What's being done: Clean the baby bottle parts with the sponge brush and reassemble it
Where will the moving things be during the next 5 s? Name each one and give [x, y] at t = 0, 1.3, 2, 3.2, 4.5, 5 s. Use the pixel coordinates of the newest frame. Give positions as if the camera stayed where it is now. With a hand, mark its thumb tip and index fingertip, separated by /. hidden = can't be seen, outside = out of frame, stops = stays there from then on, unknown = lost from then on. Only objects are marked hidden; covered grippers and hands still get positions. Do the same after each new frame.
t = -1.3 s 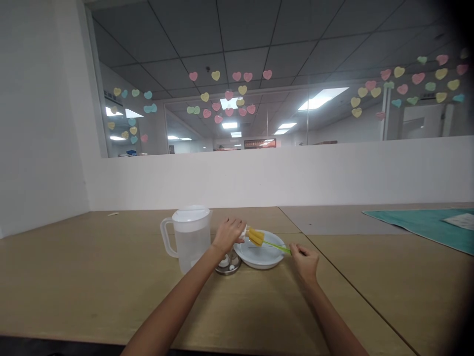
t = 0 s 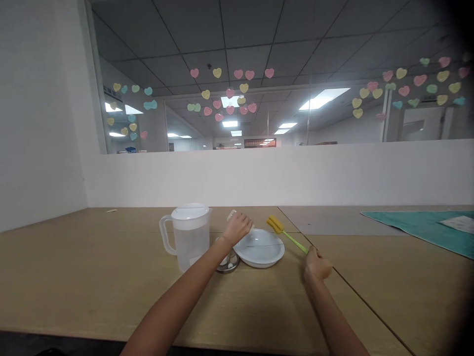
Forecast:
baby bottle with white handles: [239, 222] [268, 270] [262, 271] stops
yellow sponge brush with green handle: [287, 235] hidden [278, 258] stops
thin wire straw brush: [262, 245] [262, 245] [262, 245] [271, 220] [281, 224] [273, 230]
translucent bottle straw piece: hidden hidden hidden hidden [222, 237] [235, 226]
left hand: [248, 224]/[249, 226] [277, 284]/[268, 257] [236, 245]/[237, 247] [224, 257]/[227, 252] [229, 248]/[227, 249] [230, 234]/[232, 229]
right hand: [312, 248]/[308, 252] [288, 250]/[286, 251] [289, 248]/[286, 246] [270, 222]/[263, 220] [276, 226]/[276, 228] [275, 226]/[273, 228]

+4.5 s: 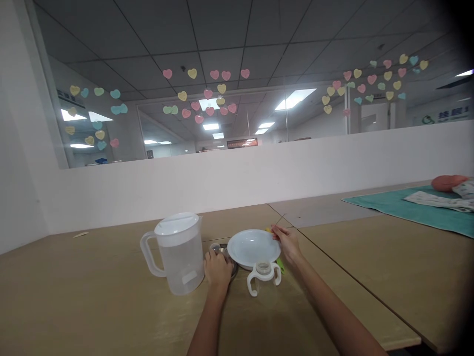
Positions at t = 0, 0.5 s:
thin wire straw brush: [277, 223] [270, 232]
translucent bottle straw piece: [216, 247] [230, 233]
left hand: [225, 258]/[223, 259] [225, 243]/[226, 237]

